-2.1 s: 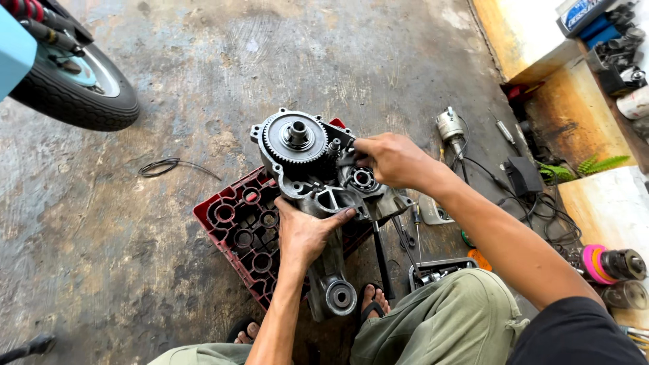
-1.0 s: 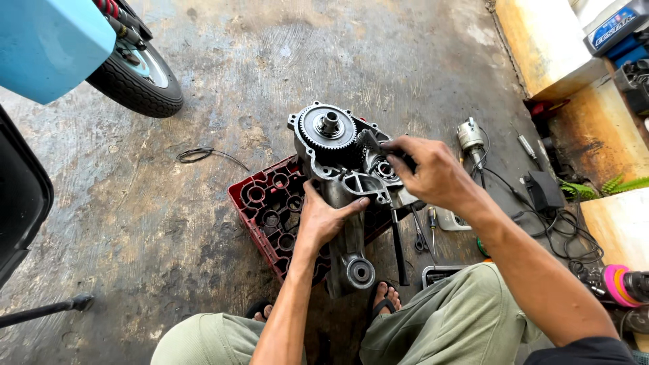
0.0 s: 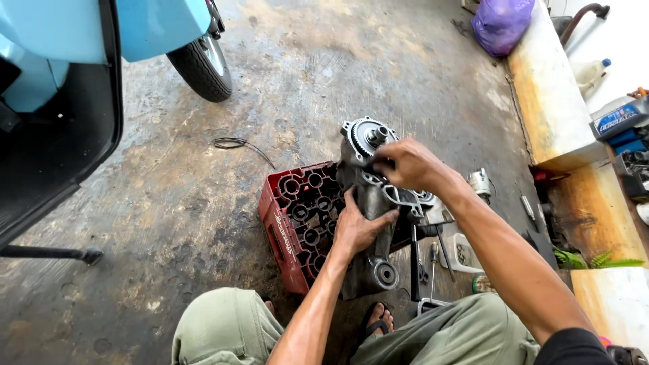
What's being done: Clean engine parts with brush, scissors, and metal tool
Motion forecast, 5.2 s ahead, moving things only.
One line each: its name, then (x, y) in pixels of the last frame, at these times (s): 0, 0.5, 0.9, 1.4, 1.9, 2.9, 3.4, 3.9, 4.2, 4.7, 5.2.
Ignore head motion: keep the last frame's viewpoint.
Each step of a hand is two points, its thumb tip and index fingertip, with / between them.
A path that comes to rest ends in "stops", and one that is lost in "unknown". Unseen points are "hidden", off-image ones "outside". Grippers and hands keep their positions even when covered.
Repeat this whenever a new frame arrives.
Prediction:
metal engine crankcase with gear: (377, 185) (379, 187) (381, 191) (382, 190) (382, 190) (392, 187) (396, 184) (388, 185) stops
small black cleaning brush: (379, 162) (383, 171) (413, 176) (402, 203) (404, 205) (476, 210) (480, 196) (431, 138) (399, 131) (434, 116) (491, 151)
left hand: (397, 214)/(356, 189) (395, 215)/(353, 190) (346, 186)/(337, 191) (339, 193)/(335, 190) (345, 195)/(345, 200) (363, 188)/(356, 203) (373, 145)/(336, 135) (366, 145)/(353, 126) (359, 140)/(349, 122) (358, 139)/(346, 125) (358, 139)/(349, 128)
right hand: (376, 172)/(374, 169) (376, 183)/(378, 177) (418, 189)/(409, 180) (415, 222)/(404, 211) (415, 222)/(404, 208) (474, 221)/(468, 207) (479, 210)/(477, 195) (435, 151)/(431, 145) (407, 138)/(402, 143) (434, 128)/(436, 125) (492, 164)/(492, 157)

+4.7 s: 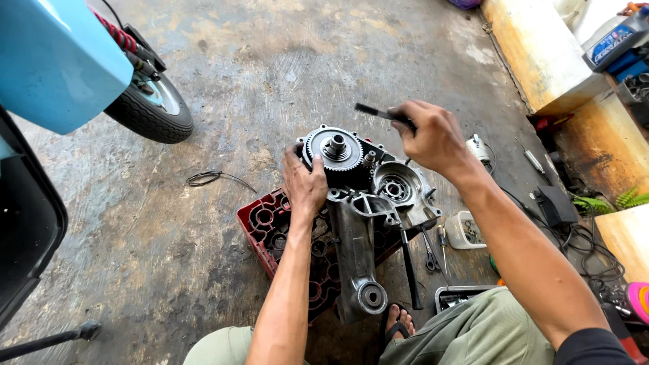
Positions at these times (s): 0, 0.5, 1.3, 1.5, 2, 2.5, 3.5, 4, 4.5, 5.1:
metal engine crankcase with gear: (361, 194) (361, 192) (359, 193) (357, 197) (356, 198) (356, 193) (342, 193) (333, 188) (334, 185) (438, 198)
small black cleaning brush: (385, 115) (452, 138) (382, 141) (369, 136) (379, 139) (447, 137) (428, 211) stops
left hand: (316, 156)/(300, 144) (317, 156)/(306, 145) (313, 157)/(303, 145) (315, 159)/(306, 151) (312, 159)/(305, 147) (315, 155)/(305, 147) (323, 150)/(305, 145) (319, 146)/(306, 137) (366, 147)/(370, 138) (470, 164)/(454, 146)
right hand: (391, 126)/(393, 122) (464, 149)/(461, 142) (390, 140)/(390, 142) (373, 136)/(387, 136) (391, 134)/(389, 136) (456, 135)/(456, 134) (466, 197)/(462, 196) (545, 241)/(540, 242) (600, 290)/(589, 289) (558, 280)/(548, 280)

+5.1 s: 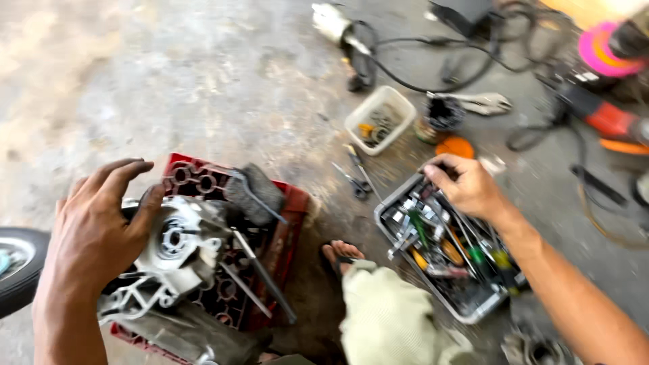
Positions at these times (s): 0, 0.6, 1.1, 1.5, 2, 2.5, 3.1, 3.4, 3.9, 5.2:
metal engine crankcase with gear: (157, 266) (151, 268) (155, 265) (161, 260) (170, 244) (174, 236) (187, 217) (163, 232) (148, 236) (148, 236)
left hand: (166, 191)/(154, 167) (127, 226)/(124, 207) (122, 222)/(124, 202) (120, 239)/(106, 233) (124, 223)/(107, 223) (113, 232)/(114, 214) (138, 222)/(133, 214) (116, 219)/(108, 219) (296, 213)/(300, 186) (378, 242)/(374, 220)
right hand: (426, 170)/(423, 172) (274, 164)/(273, 165) (315, 153)/(312, 149) (331, 155)/(328, 154) (303, 233)/(297, 224) (262, 246)/(258, 231) (261, 224)/(265, 214) (408, 233)/(403, 226) (546, 276)/(535, 268) (550, 253)/(541, 251)

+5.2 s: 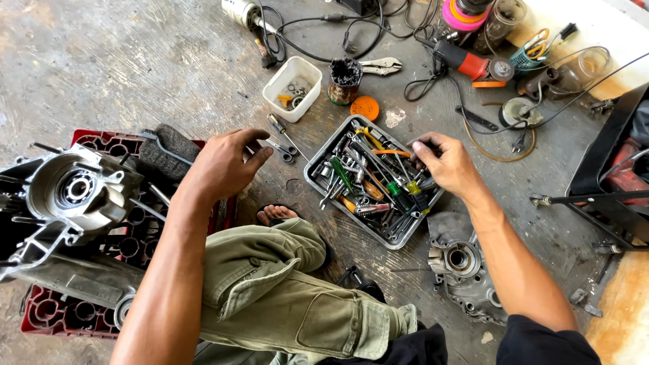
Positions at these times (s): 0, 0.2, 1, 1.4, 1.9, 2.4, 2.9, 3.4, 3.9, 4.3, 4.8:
left hand: (271, 149)/(269, 136) (268, 150)/(265, 136) (252, 147)/(246, 129) (247, 139)/(238, 125) (193, 136)/(182, 112) (192, 167)/(179, 141) (192, 205)/(180, 177) (183, 240)/(151, 199) (188, 268)/(147, 223) (186, 264)/(144, 219) (202, 192)/(184, 145)
right hand: (416, 143)/(411, 145) (418, 142)/(412, 143) (384, 164)/(377, 166) (386, 164)/(379, 164) (407, 163)/(400, 164) (417, 161)/(409, 162) (423, 160)/(415, 163) (441, 158)/(430, 161) (445, 159)/(435, 161) (439, 158)/(429, 160) (424, 153)/(417, 157)

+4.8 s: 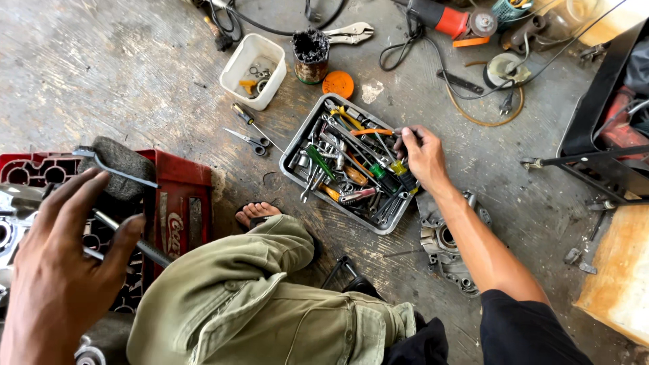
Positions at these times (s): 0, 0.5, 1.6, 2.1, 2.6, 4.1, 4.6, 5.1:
metal engine crankcase with gear: (15, 223) (15, 223) (15, 223) (15, 223) (15, 223) (24, 250) (5, 255) outside
left hand: (138, 227)/(105, 173) (241, 208)/(232, 163) (235, 204)/(227, 164) (215, 187)/(200, 148) (102, 211)/(77, 165) outside outside outside
right hand: (404, 134)/(396, 138) (394, 134)/(386, 138) (329, 166)/(344, 132) (318, 171)/(330, 141) (301, 176)/(274, 196) (39, 220)/(60, 179) (31, 219)/(50, 184) (11, 251)/(37, 208)

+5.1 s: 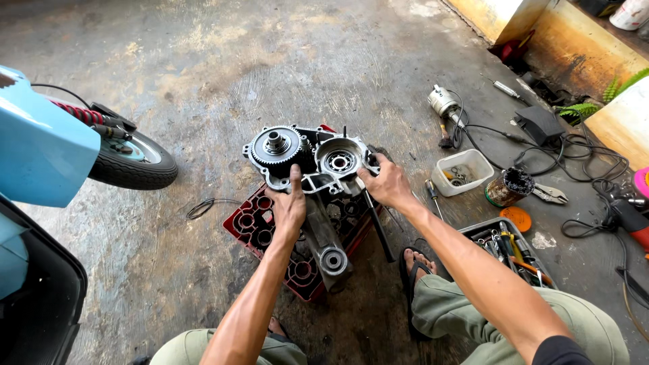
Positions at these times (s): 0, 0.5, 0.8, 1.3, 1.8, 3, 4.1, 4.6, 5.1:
black-handled scissors: (424, 215) (424, 215) (424, 215) (424, 215) (424, 215) (425, 215) (330, 41) (317, 49) (331, 88)
left hand: (297, 168)/(269, 191) (303, 173)/(273, 190) (309, 171)/(277, 188) (306, 175)/(271, 180) (303, 173)/(268, 164) (308, 179)/(283, 160) (336, 74)/(339, 81) (321, 85)/(317, 107) (279, 101)/(282, 119)
right hand: (358, 173)/(369, 163) (360, 173)/(370, 161) (362, 174)/(373, 157) (381, 172)/(389, 142) (437, 175)/(437, 157) (426, 217)/(426, 215) (336, 61)/(337, 55) (335, 72)/(318, 51) (339, 93)/(339, 96)

